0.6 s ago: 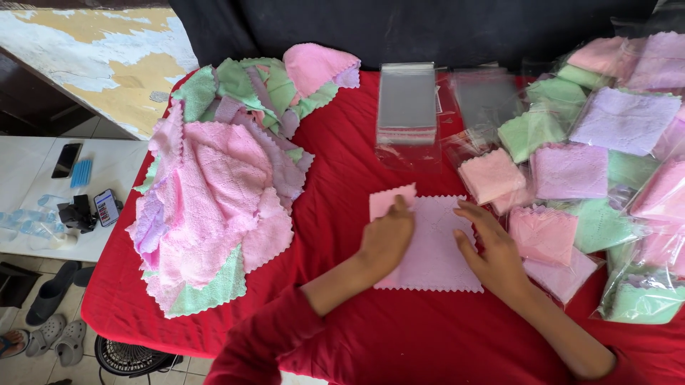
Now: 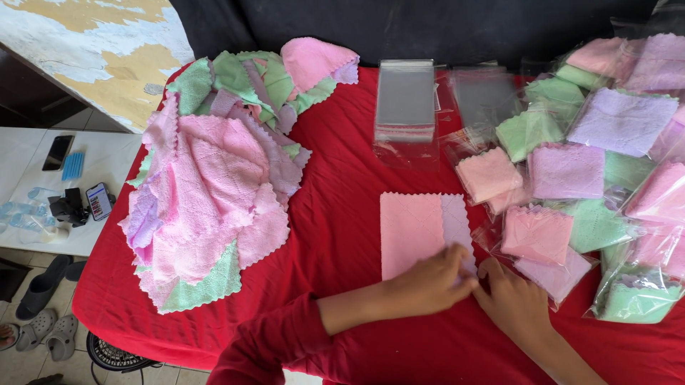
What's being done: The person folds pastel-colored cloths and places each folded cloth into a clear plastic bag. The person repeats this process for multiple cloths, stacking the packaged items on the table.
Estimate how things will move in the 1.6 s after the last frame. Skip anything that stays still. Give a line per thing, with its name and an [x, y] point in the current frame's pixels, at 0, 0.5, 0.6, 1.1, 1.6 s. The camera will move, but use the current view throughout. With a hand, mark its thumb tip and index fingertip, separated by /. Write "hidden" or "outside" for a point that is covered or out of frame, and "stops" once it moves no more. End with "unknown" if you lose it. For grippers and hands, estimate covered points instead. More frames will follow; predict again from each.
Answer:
pink and lilac cloth: [426, 237] [419, 241] [409, 240] [401, 239] [399, 240]
left hand: [472, 280]/[463, 263] [418, 259]/[402, 204] [406, 233]/[398, 198] [397, 201]/[391, 196] [396, 204]/[389, 194]
right hand: [471, 281]/[489, 278] [449, 271]/[459, 277] [431, 271]/[441, 276] [386, 278]/[396, 279] [401, 281]/[391, 268]

